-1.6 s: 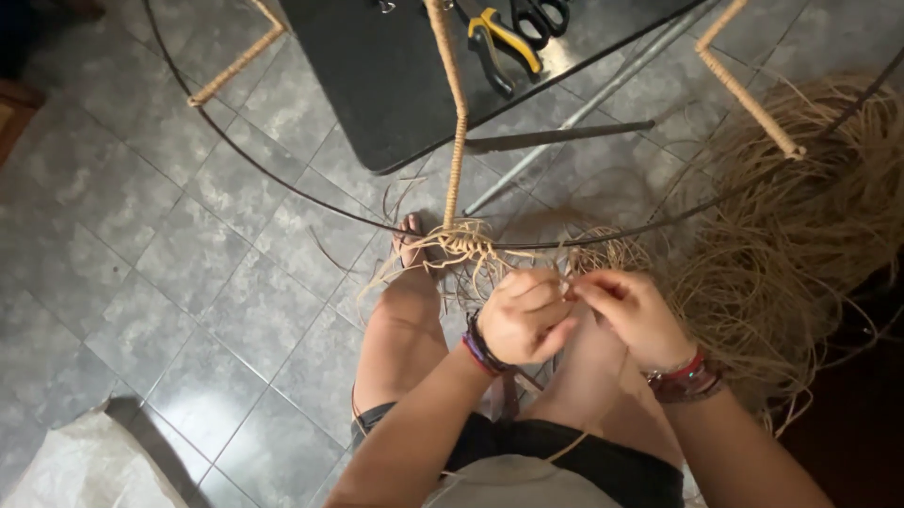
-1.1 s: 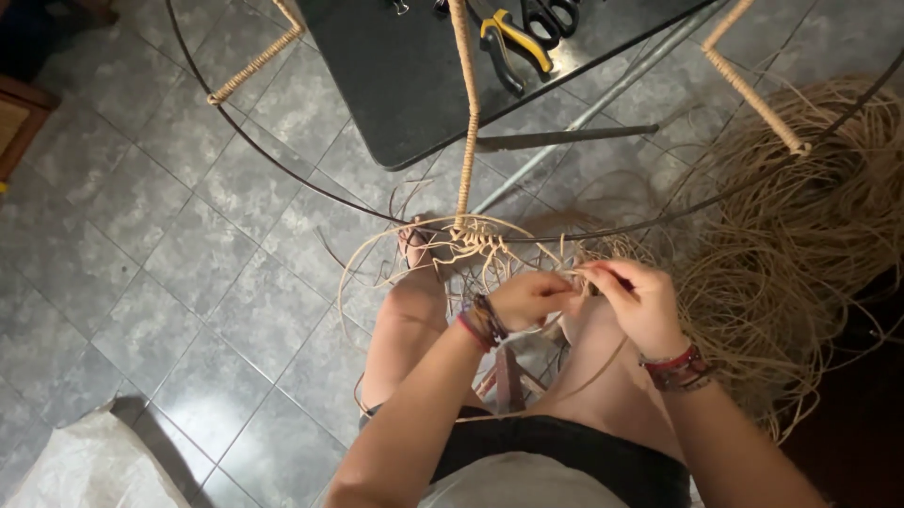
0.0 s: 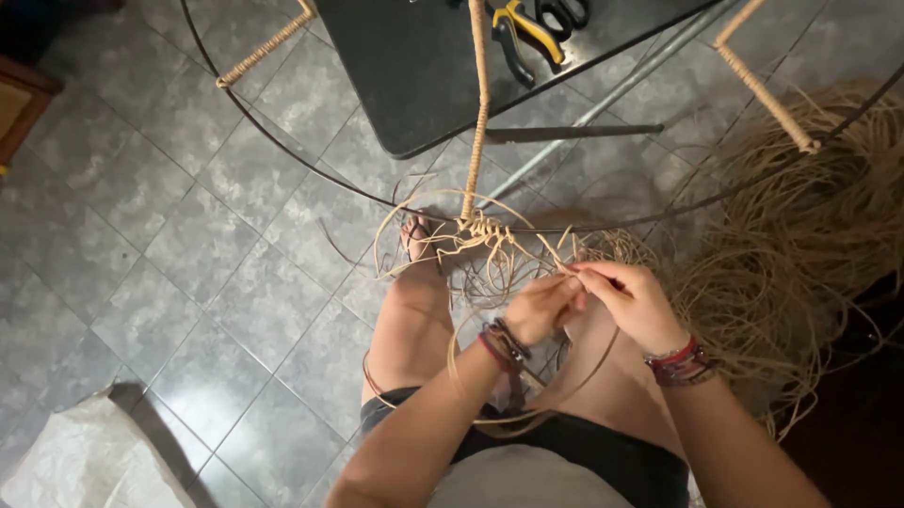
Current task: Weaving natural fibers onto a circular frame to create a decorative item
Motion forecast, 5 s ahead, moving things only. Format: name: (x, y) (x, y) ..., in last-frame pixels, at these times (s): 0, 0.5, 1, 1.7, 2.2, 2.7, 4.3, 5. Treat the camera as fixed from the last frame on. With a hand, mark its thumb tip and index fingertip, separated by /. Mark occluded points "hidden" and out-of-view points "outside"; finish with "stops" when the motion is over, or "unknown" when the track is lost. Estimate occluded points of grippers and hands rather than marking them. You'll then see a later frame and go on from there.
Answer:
tan fiber strand: (572, 275) (564, 284) (552, 287) (526, 300) (530, 259) (521, 242) (451, 264) hidden
left hand: (594, 308)/(597, 322) (578, 339)/(573, 349) (556, 306)/(556, 334) (534, 278)/(519, 271) (539, 227)/(530, 225) (501, 167)/(505, 182) (450, 220)/(480, 231) (764, 390)/(790, 365)
right hand: (581, 280)/(572, 270) (572, 275)/(561, 270) (567, 281)/(558, 276) (531, 283)/(517, 283) (558, 272)/(551, 264) (549, 298)/(545, 301) (591, 336)/(590, 298) (728, 415)/(745, 395)

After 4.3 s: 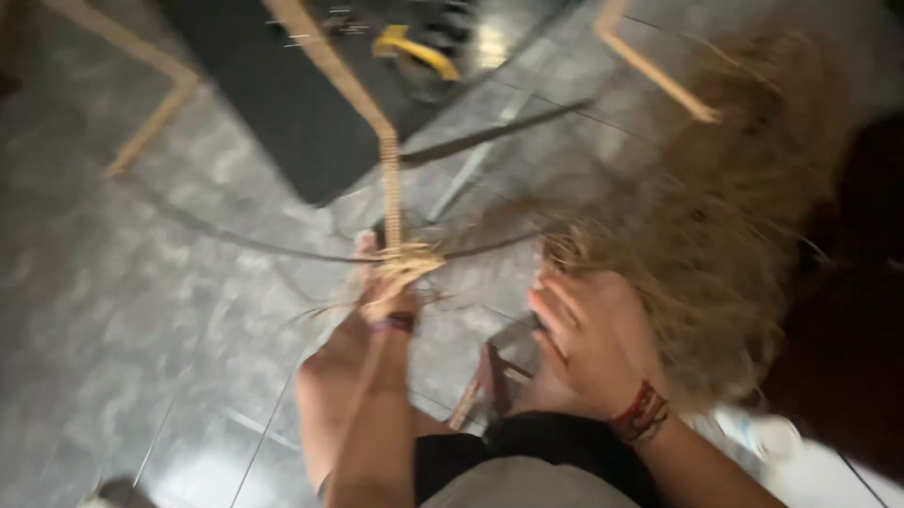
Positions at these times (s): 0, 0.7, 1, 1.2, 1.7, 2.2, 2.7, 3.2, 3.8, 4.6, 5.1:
tan fiber strand: hidden hidden hidden (709, 337) (776, 367) outside (826, 411) (810, 381) outside (861, 366) (867, 370)
left hand: (391, 239)/(425, 242) (716, 343)/(735, 312) (702, 337)/(709, 321) (689, 334)/(692, 358) (775, 307)/(793, 321) (743, 419)/(743, 416) (858, 261)/(876, 276) (749, 280)/(751, 302) (757, 229)/(759, 256) outside (899, 278)/outside
right hand: (538, 330)/(528, 294) (700, 366)/(712, 343) (691, 324)/(692, 315) (733, 329)/(732, 316) (777, 422)/(774, 414) outside (806, 471)/(790, 502) outside/(885, 400) outside (806, 449)/(801, 452) (858, 427)/(820, 434)

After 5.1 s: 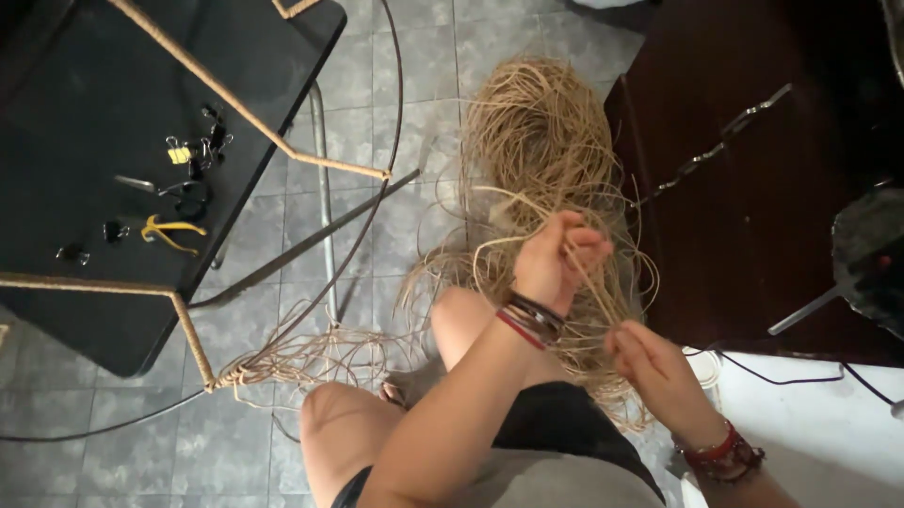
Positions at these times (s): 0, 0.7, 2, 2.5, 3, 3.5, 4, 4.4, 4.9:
tan fiber strand: (593, 289) (643, 271) (640, 277) (566, 304) (481, 319) (386, 400) (390, 408) (362, 479) (354, 481)
left hand: (567, 218)/(592, 227) (641, 269)/(666, 281) (622, 329)/(619, 288) (548, 300)/(569, 315) (478, 327)/(509, 323) (300, 421)/(174, 460) (368, 362)/(342, 338) (422, 433)/(382, 404) (423, 429)/(374, 390)
right hand: (616, 334)/(604, 352) (638, 310)/(626, 333) (646, 276)/(623, 283) (582, 309)/(569, 321) (515, 347)/(518, 358) (486, 371)/(487, 364) (450, 392)/(451, 389) (438, 413)/(442, 408) (433, 414)/(441, 404)

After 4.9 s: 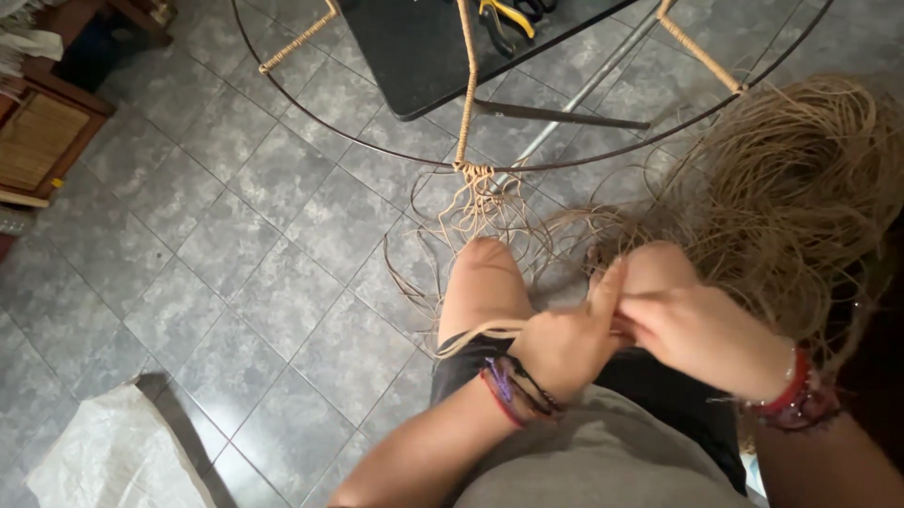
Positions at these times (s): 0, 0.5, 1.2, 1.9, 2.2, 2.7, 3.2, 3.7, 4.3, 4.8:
tan fiber strand: (520, 326) (504, 342) (566, 248) (550, 232) (552, 221) (564, 223) (564, 203) (566, 196) (557, 204) (558, 214)
left hand: (623, 332)/(611, 270) (620, 338)/(605, 253) (544, 251)/(525, 260) (528, 225)/(528, 237) (522, 213)/(507, 182) (558, 233)/(544, 187) (576, 237)/(571, 237) (571, 184)/(560, 176) (564, 230)/(559, 233) (564, 231)/(565, 230)
right hand: (624, 328)/(629, 326) (618, 321)/(637, 318) (624, 258)/(622, 254) (614, 243)/(624, 248) (601, 229)/(591, 227) (557, 174)/(553, 173) (582, 238)/(573, 223) (584, 203)/(574, 195) (567, 204)/(569, 210) (561, 210)/(563, 208)

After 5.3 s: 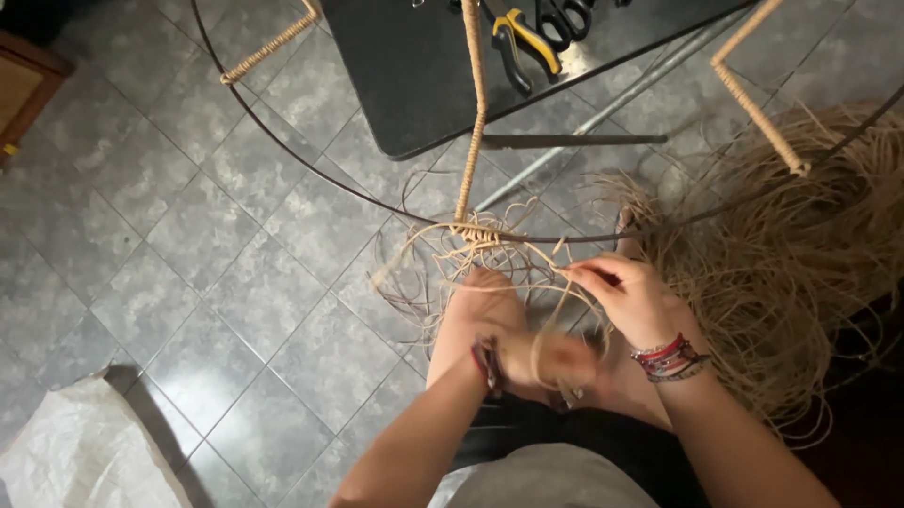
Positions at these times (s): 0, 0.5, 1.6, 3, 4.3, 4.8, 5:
tan fiber strand: (565, 282) (568, 285) (555, 277) (522, 255) (529, 287) (500, 255) (492, 251)
left hand: (592, 367)/(586, 394) (586, 337)/(595, 364) (573, 311)/(573, 339) (531, 216)/(520, 221) (527, 286)/(538, 306) (485, 264)/(502, 252) (485, 266)/(488, 241)
right hand: (569, 276)/(567, 270) (570, 272)/(570, 269) (563, 266)/(561, 268) (554, 272)/(554, 266) (537, 257)/(536, 240) (510, 251)/(508, 245) (509, 253)/(502, 240)

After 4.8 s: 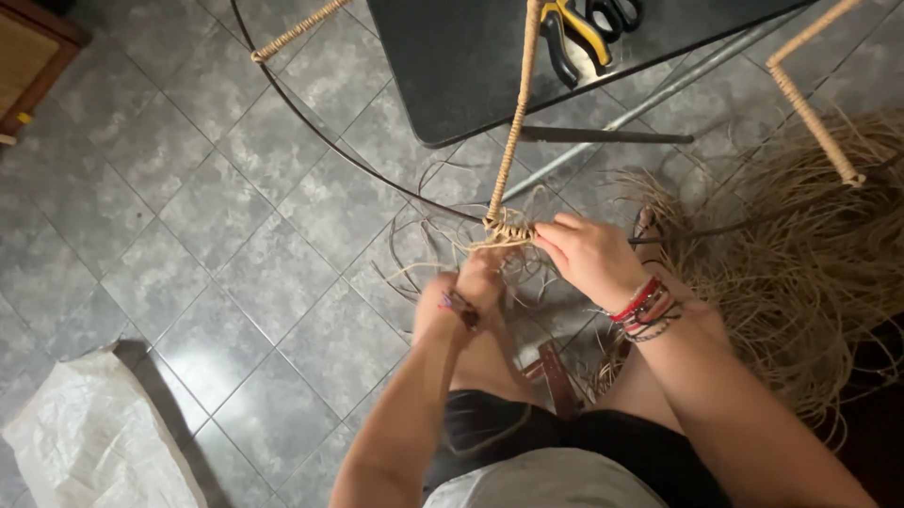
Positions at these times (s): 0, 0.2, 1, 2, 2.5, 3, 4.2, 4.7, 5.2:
tan fiber strand: hidden hidden hidden (792, 411) outside outside outside outside outside
left hand: (504, 255)/(522, 244) (502, 257)/(507, 232) (715, 376)/(730, 381) (757, 388)/(755, 405) outside (813, 427)/(791, 410) outside outside outside
right hand: (538, 242)/(536, 236) (538, 245)/(531, 231) (750, 426)/(774, 397) (792, 404)/(779, 405) outside outside outside outside outside

